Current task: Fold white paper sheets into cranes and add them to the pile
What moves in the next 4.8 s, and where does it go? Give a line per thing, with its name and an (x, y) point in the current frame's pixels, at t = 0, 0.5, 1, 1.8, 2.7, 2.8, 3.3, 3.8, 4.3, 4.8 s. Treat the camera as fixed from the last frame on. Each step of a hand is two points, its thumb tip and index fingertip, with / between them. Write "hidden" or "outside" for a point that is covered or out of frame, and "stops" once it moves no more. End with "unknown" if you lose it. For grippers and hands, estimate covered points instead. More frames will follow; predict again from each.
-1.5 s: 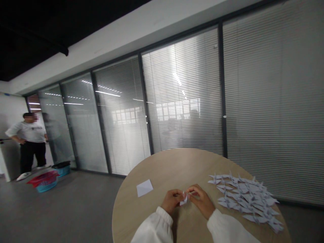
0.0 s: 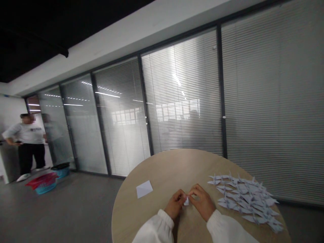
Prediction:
white paper crane: (186, 201) (185, 199) (186, 200) (186, 200) (188, 193) (186, 194) (185, 196) (189, 197) (190, 196) (192, 195)
left hand: (186, 195)/(185, 201) (186, 193)/(184, 198) (186, 194)/(186, 198) (186, 195)/(186, 199) (188, 197)/(188, 191) (190, 201)/(188, 190) (190, 203)/(186, 188) (192, 205)/(188, 189) (192, 205)/(188, 189) (191, 201)/(187, 187)
right hand: (190, 196)/(188, 198) (188, 194)/(186, 196) (188, 193)/(190, 201) (190, 192)/(190, 201) (190, 195)/(190, 200) (190, 194)/(189, 200) (190, 190)/(188, 191) (189, 192)/(191, 200) (193, 191)/(193, 195) (195, 188)/(196, 194)

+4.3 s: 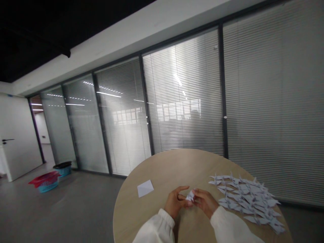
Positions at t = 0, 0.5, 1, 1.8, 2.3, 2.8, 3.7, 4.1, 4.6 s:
white paper crane: (191, 196) (193, 195) (199, 189) (190, 190) (189, 189) (187, 191) (210, 187) (212, 188) (214, 190)
left hand: (193, 205)/(189, 188) (192, 201)/(188, 187) (182, 189)/(180, 184) (186, 193)/(185, 187) (183, 191)/(183, 186) (184, 192)/(182, 188) (185, 192)/(183, 189) (183, 191)/(182, 188) (181, 201)/(178, 189)
right hand: (194, 191)/(194, 195) (196, 188)/(197, 193) (199, 186)/(200, 187) (197, 187)/(198, 188) (196, 186)/(197, 188) (192, 193)/(192, 196) (215, 185)/(216, 189) (209, 182)/(210, 182) (188, 201)/(187, 190)

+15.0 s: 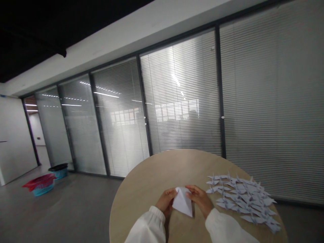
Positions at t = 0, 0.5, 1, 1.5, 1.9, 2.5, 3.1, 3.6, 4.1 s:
white square paper sheet: (183, 201) (183, 199) (184, 200) (184, 198) (188, 194) (178, 190) (186, 196) stops
left hand: (178, 190)/(182, 194) (179, 187)/(179, 192) (178, 189)/(177, 191) (177, 186)/(178, 193) (181, 192)/(182, 187) (172, 183)/(179, 185) (188, 200)/(187, 196) (188, 198)/(186, 199) (188, 199)/(186, 199)
right hand: (188, 193)/(186, 187) (188, 192)/(187, 187) (190, 193)/(185, 185) (191, 190)/(188, 181) (194, 186)/(194, 179) (184, 197)/(182, 198) (189, 191)/(190, 188) (188, 190)/(188, 192) (188, 190)/(188, 192)

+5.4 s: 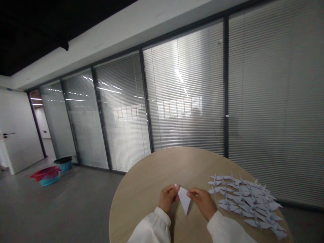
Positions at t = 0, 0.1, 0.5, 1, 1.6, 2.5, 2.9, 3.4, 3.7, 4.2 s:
white square paper sheet: (184, 199) (184, 199) (182, 201) (179, 203) (182, 195) (181, 195) (185, 190) (186, 189) stops
left hand: (180, 187)/(181, 189) (179, 187)/(180, 189) (176, 186)/(178, 189) (176, 186)/(177, 189) (178, 187)/(179, 194) (179, 187)/(180, 192) (173, 184)/(178, 189) (185, 194)/(183, 198) (185, 195)/(183, 201) (186, 196)/(184, 204)
right hand: (188, 192)/(186, 194) (187, 192)/(186, 194) (186, 194)/(185, 197) (182, 201)/(182, 202) (186, 195)/(186, 198) (186, 196)/(185, 197) (190, 191)/(189, 192) (191, 189)/(190, 190) (191, 191)/(191, 191) (193, 188)/(192, 189)

